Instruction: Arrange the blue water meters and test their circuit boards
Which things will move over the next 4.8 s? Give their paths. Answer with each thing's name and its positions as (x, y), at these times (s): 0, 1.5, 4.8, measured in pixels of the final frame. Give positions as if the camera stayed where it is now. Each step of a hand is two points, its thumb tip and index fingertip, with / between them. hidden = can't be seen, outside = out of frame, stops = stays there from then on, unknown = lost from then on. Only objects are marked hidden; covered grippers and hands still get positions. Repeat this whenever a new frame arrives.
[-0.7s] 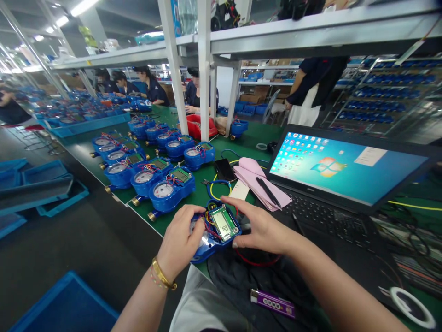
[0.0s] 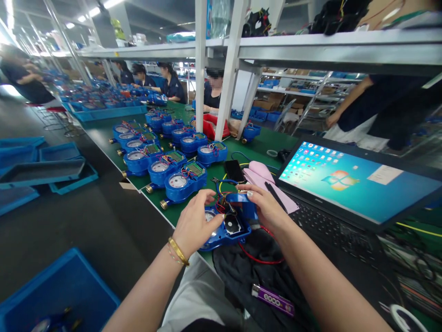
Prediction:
blue water meter with open circuit board: (222, 227) (229, 218) hidden
left hand: (220, 216)/(216, 196) (229, 204)/(225, 208) unknown

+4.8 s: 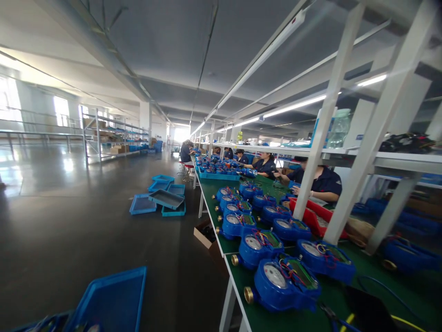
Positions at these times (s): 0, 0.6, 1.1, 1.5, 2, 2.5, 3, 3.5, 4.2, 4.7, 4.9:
blue-handled cutting pliers: (361, 323) (361, 323) (361, 323) (361, 323) (361, 323) (361, 323) (350, 316) outside outside outside outside

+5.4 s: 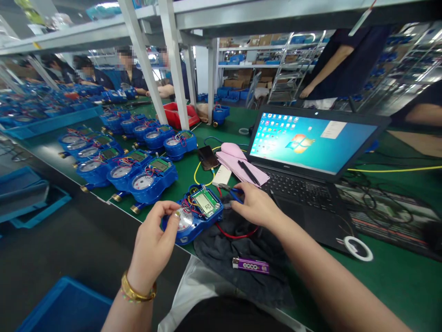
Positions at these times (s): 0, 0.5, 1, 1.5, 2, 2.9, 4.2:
blue water meter with open circuit board: (194, 213) (197, 209) (200, 207) (194, 210) (183, 214) (183, 214) (189, 216)
red test cable with taped connector: (240, 232) (240, 232) (240, 225) (245, 228) (246, 218) (226, 192) (208, 205)
left hand: (178, 213)/(178, 209) (189, 210)/(185, 203) (205, 221)/(193, 188) (195, 228)/(188, 191) (234, 206)/(231, 228) (192, 222)/(190, 226) (213, 239)/(193, 202)
right hand: (233, 201)/(234, 189) (264, 229)/(259, 232) (244, 202)/(242, 202) (251, 205)/(249, 205) (256, 201)/(250, 205) (219, 199)/(217, 197) (203, 221)/(198, 220)

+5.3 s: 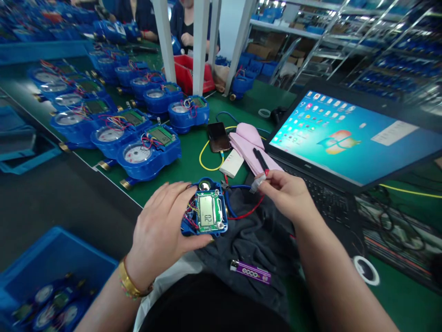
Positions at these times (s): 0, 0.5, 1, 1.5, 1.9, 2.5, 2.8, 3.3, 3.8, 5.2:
blue-handled cutting pliers: (233, 191) (233, 191) (239, 182) (285, 174) (234, 206) (229, 210) (218, 219) (213, 218) stops
red test cable with taped connector: (258, 194) (255, 203) (246, 199) stops
right hand: (257, 183)/(258, 184) (254, 188)/(250, 195) (228, 195)/(230, 192) (273, 203)/(264, 191) (251, 221)/(236, 214) (261, 231)/(242, 222) (249, 247)/(233, 237) (256, 243)/(231, 238) (257, 239)/(233, 240) (254, 237)/(234, 237)

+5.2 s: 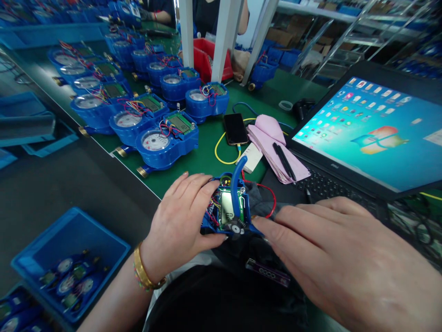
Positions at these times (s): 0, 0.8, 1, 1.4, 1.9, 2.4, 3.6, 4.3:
blue-handled cutting pliers: (240, 210) (241, 209) (241, 208) (241, 208) (242, 206) (242, 207) (249, 208) (251, 216)
right hand: (289, 237)/(262, 235) (281, 228)/(259, 227) (279, 229)/(258, 228) (277, 233)/(256, 229) (279, 235)/(258, 228) (279, 233)/(257, 227) (269, 225)/(254, 218) (270, 233)/(256, 227)

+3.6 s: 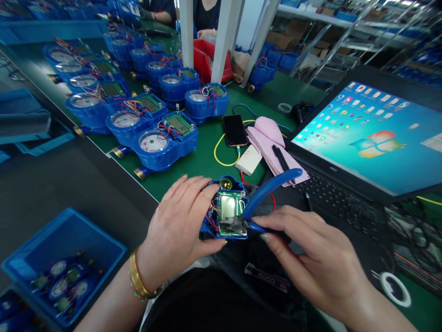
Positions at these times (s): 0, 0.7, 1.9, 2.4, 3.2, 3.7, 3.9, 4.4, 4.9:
blue water meter with open circuit board: (219, 209) (218, 211) (218, 211) (219, 212) (216, 210) (215, 214) (216, 211) (219, 217) (239, 242)
blue-handled cutting pliers: (250, 215) (252, 222) (253, 220) (266, 162) (237, 167) stops
red test cable with taped connector: (271, 197) (271, 197) (271, 197) (271, 197) (269, 206) (288, 198) (275, 197) (266, 200) hidden
left hand: (222, 233)/(220, 189) (221, 235)/(220, 190) (221, 233)/(220, 189) (219, 234)/(218, 189) (216, 231)/(216, 188) (212, 231)/(218, 190) (215, 228)/(220, 188) (224, 245)/(217, 180) (255, 215)/(251, 222)
right hand: (270, 231)/(254, 224) (270, 239)/(256, 233) (268, 236)/(254, 230) (266, 182)/(260, 176) (263, 218)/(262, 225) (296, 195)/(292, 187) (273, 184)/(263, 178) (255, 179)/(246, 174) (303, 208)/(285, 203)

